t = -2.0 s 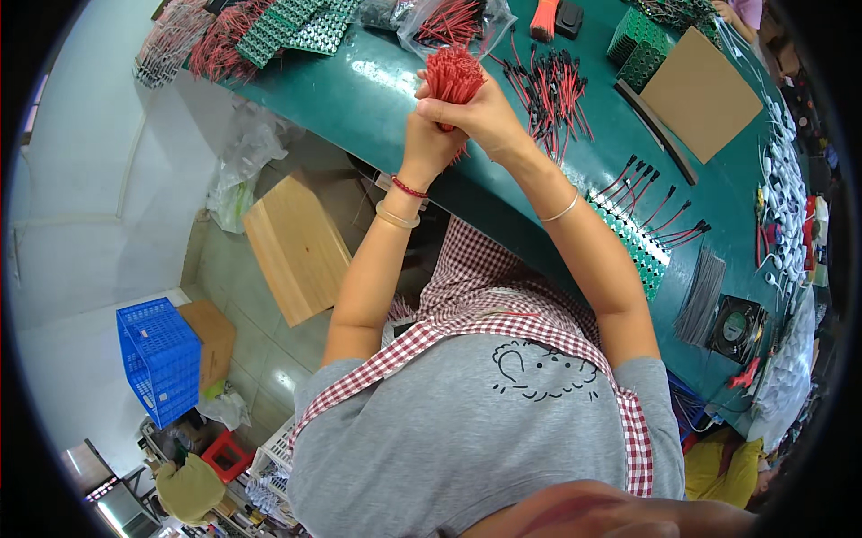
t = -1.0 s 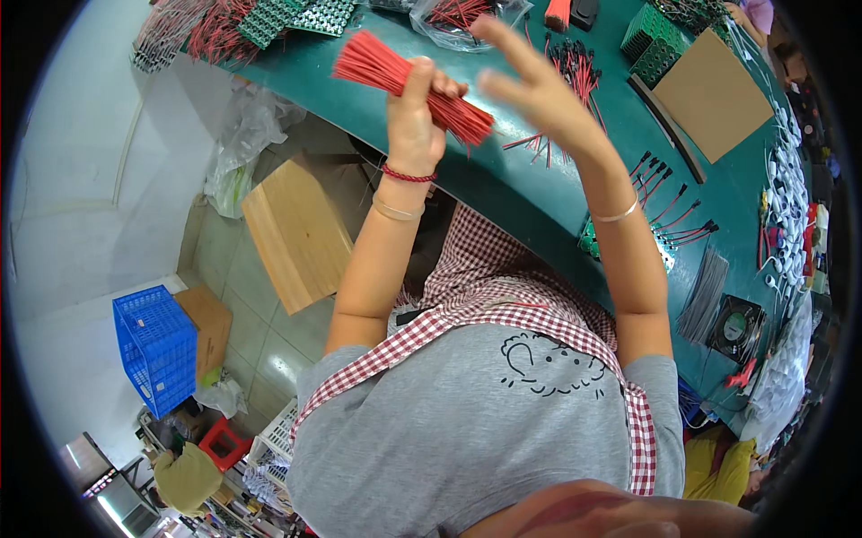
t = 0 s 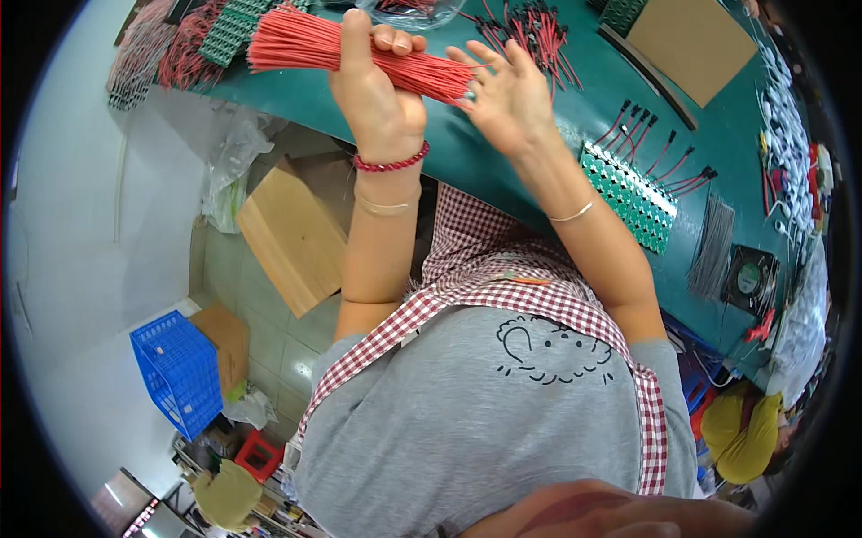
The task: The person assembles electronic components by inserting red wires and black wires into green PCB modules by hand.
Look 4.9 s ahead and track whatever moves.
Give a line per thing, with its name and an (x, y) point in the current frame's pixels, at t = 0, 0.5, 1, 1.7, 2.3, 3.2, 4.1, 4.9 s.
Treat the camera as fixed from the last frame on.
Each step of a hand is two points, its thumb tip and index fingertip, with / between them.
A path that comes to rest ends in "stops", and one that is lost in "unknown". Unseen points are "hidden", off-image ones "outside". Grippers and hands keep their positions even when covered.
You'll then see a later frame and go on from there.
large bundle of red wires: (360, 56) (412, 60) (434, 60) (467, 67) (460, 75) (403, 82) (380, 63) (406, 74)
left hand: (354, 14)/(363, 34) (420, 23)/(421, 37) (442, 23)/(447, 44) (447, 24)/(467, 24) (467, 40)/(468, 54) (391, 45)/(402, 59) (372, 25)/(382, 36) (420, 91)/(394, 59)
right hand: (512, 41)/(469, 46) (540, 53)/(501, 40) (467, 138)/(479, 130) (466, 138)/(485, 149) (510, 119)/(505, 123) (513, 149)/(527, 157) (514, 147)/(527, 159) (623, 200)/(631, 216)

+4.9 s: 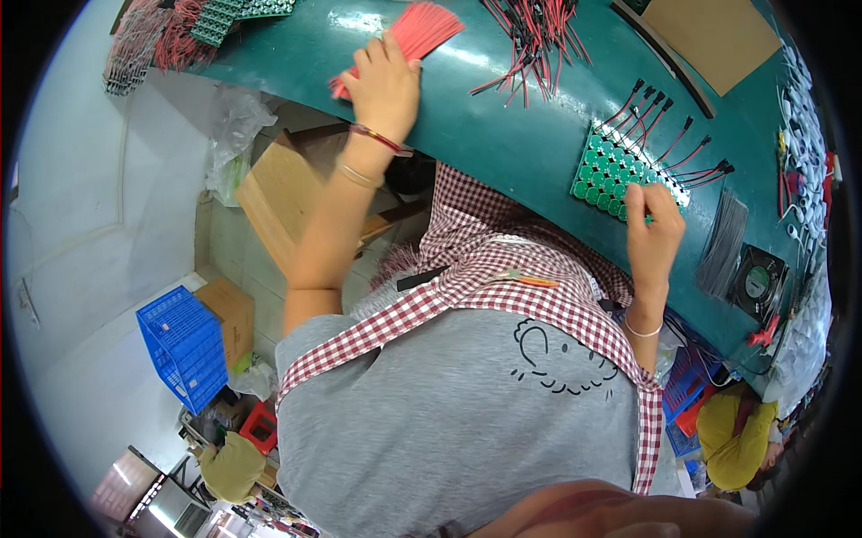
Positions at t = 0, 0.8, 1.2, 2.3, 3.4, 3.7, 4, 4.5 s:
small bunch of red wires: hidden hidden hidden hidden hidden hidden (421, 58) (394, 55)
small bunch of black wires: hidden hidden hidden hidden hidden hidden (703, 224) (710, 246)
left hand: (418, 64)/(389, 32) (346, 71)/(339, 66) (381, 57)/(364, 65) (340, 52)/(335, 49) (408, 69)/(398, 72) (415, 70)/(401, 73) (409, 68)/(394, 71) (376, 49)/(370, 47)
right hand: (631, 187)/(639, 205) (676, 217)/(674, 232) (725, 256)/(725, 260) (724, 248)/(720, 251) (707, 251)/(707, 258) (700, 248)/(703, 257) (697, 248)/(698, 256) (709, 251)/(706, 245)

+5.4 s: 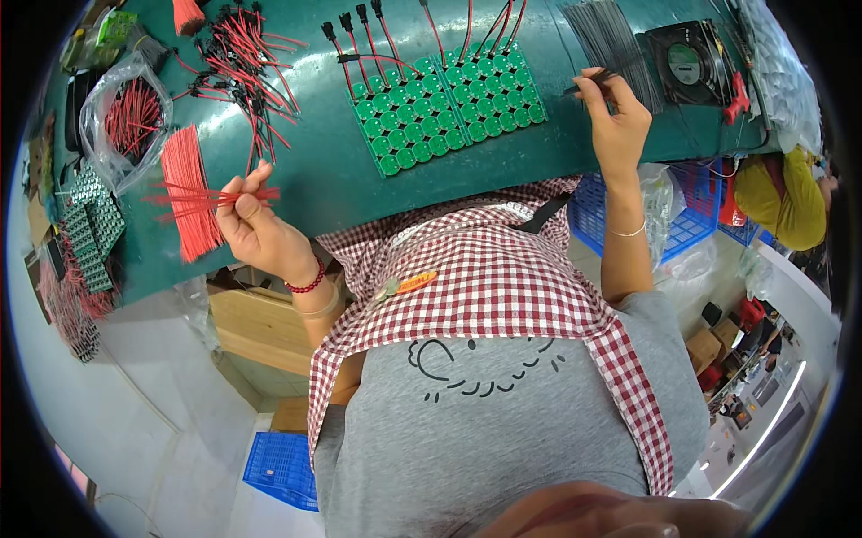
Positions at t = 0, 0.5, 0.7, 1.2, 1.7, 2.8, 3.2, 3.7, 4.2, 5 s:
small bunch of red wires: (220, 199) (332, 162) (508, 96) (471, 128) (460, 123) (416, 105) (411, 106) (423, 117) (260, 170) (274, 123)
small bunch of black wires: (606, 73) (607, 74) (580, 94) (528, 111) (534, 92) (485, 71) (477, 71) (474, 72) (422, 34) (409, 36)
left hand: (241, 192)/(238, 178) (343, 152)/(347, 143) (476, 148)/(465, 136) (441, 170)/(435, 159) (436, 162)/(431, 153) (432, 147)/(436, 144) (425, 149)/(428, 148) (413, 157)/(417, 152) (293, 166)/(296, 153) (311, 139)/(306, 129)
right hand: (583, 80)/(585, 74) (571, 91)/(561, 83) (509, 128)/(501, 116) (460, 146)/(460, 132) (453, 137)/(451, 122) (439, 120)/(443, 116) (431, 124)/(433, 125) (426, 133)/(425, 125) (389, 70)/(389, 56) (385, 64)/(389, 57)

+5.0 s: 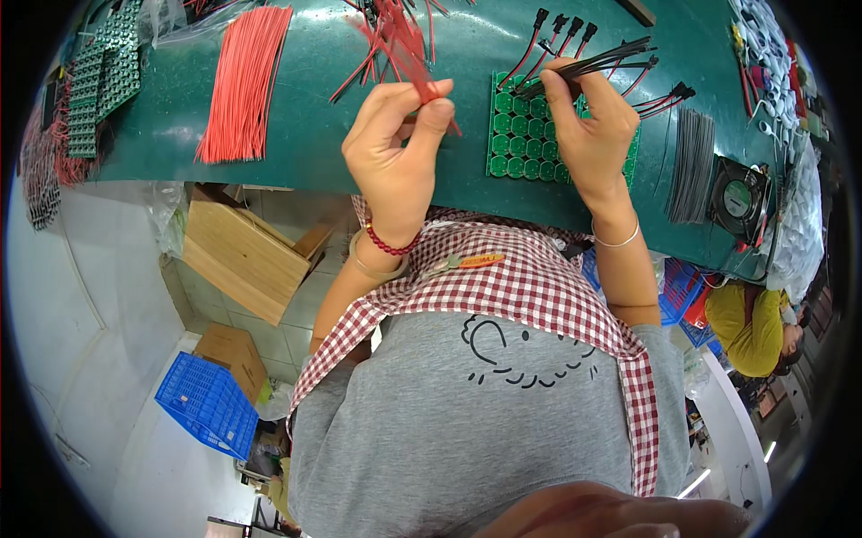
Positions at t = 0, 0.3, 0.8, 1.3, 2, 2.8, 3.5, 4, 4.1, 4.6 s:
small bunch of red wires: (409, 59) (477, 41) (481, 36) (505, 34) (509, 35) (501, 36) (527, 51) (549, 58) stops
small bunch of black wires: (583, 67) (577, 68) (574, 69) (560, 49) (588, 70) (592, 71) (585, 70) (576, 68) (574, 67) (567, 62)
left hand: (444, 100)/(439, 86) (486, 75)/(478, 61) (494, 66)/(485, 55) (503, 63)/(491, 51) (509, 56)/(494, 51) (499, 62)/(489, 54) (522, 79)/(506, 73) (539, 77)/(515, 73) stops
right hand: (546, 75)/(554, 71) (541, 77)/(551, 74) (539, 79)/(549, 75) (534, 75)/(543, 65) (562, 85)/(567, 76) (559, 91)/(568, 82) (555, 91)/(567, 80) (555, 90)/(566, 79) (554, 91)/(565, 78) (553, 89)/(562, 71)

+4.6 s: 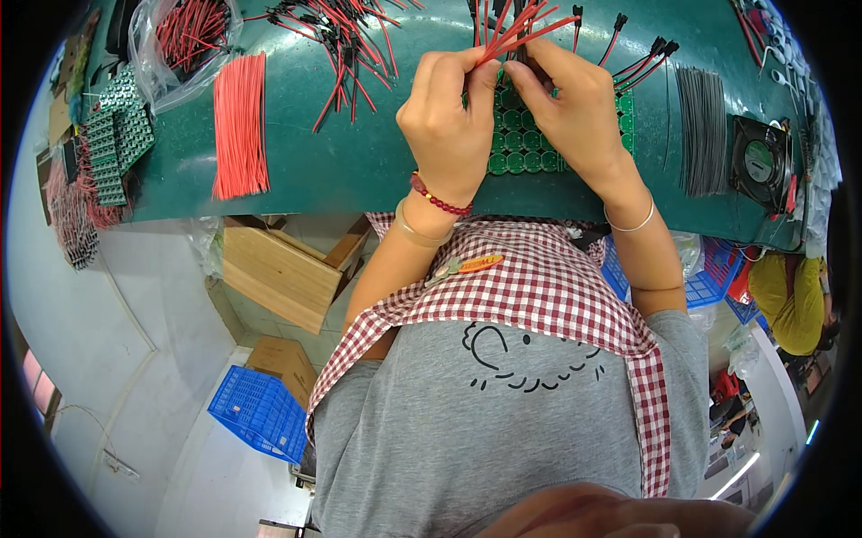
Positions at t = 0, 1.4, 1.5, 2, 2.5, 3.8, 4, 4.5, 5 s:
small bunch of red wires: (501, 39) (467, 32) (462, 32) (485, 33) (502, 38) (499, 43) (500, 42) (518, 37) (514, 38)
small bunch of black wires: (521, 38) (564, 42) (563, 42) (553, 39) (543, 39) (537, 36) (532, 35) (549, 40) (582, 49)
left hand: (496, 59)/(474, 60) (481, 58)/(466, 45) (482, 61)/(467, 52) (501, 63)/(485, 57) (501, 63)/(482, 62) (497, 67)/(476, 70) (501, 69)/(480, 70) (508, 65)/(497, 58) (507, 62)/(489, 60)
right hand: (514, 68)/(519, 48) (536, 61)/(547, 54) (535, 62)/(549, 54) (528, 64)/(540, 55) (527, 64)/(536, 53) (524, 61)/(534, 52) (522, 62)/(532, 50) (533, 66)/(540, 43) (559, 63)/(568, 54)

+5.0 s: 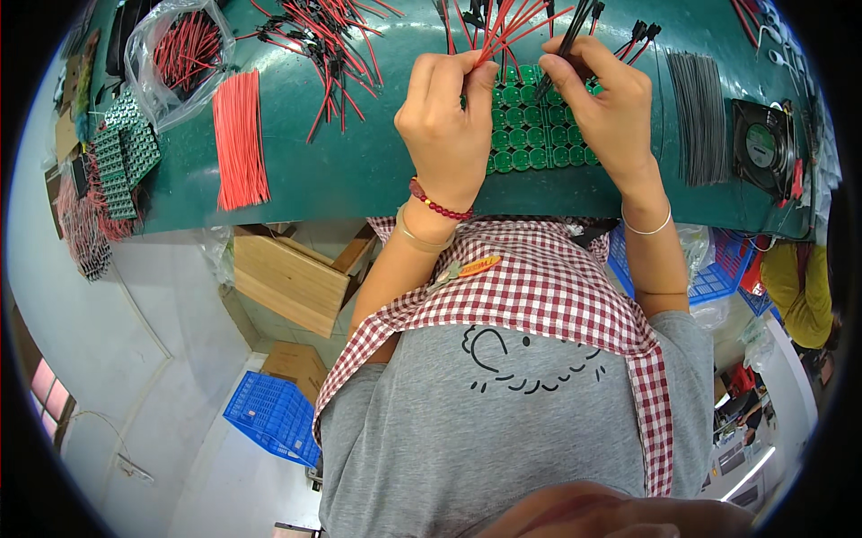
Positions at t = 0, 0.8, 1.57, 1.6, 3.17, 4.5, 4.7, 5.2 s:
small bunch of red wires: (496, 38) (479, 34) (501, 32) (502, 32) (511, 29) (523, 29) (513, 26) (499, 27)
small bunch of black wires: (567, 43) (574, 39) (566, 31) (566, 31) hidden (549, 33) (551, 32) (599, 35)
left hand: (490, 63)/(472, 63) (494, 63)/(483, 62) (509, 63)/(491, 59) (510, 63)/(492, 59) (514, 57)/(490, 58) (515, 57)/(495, 57) (514, 58)/(495, 54) (503, 59)/(487, 34)

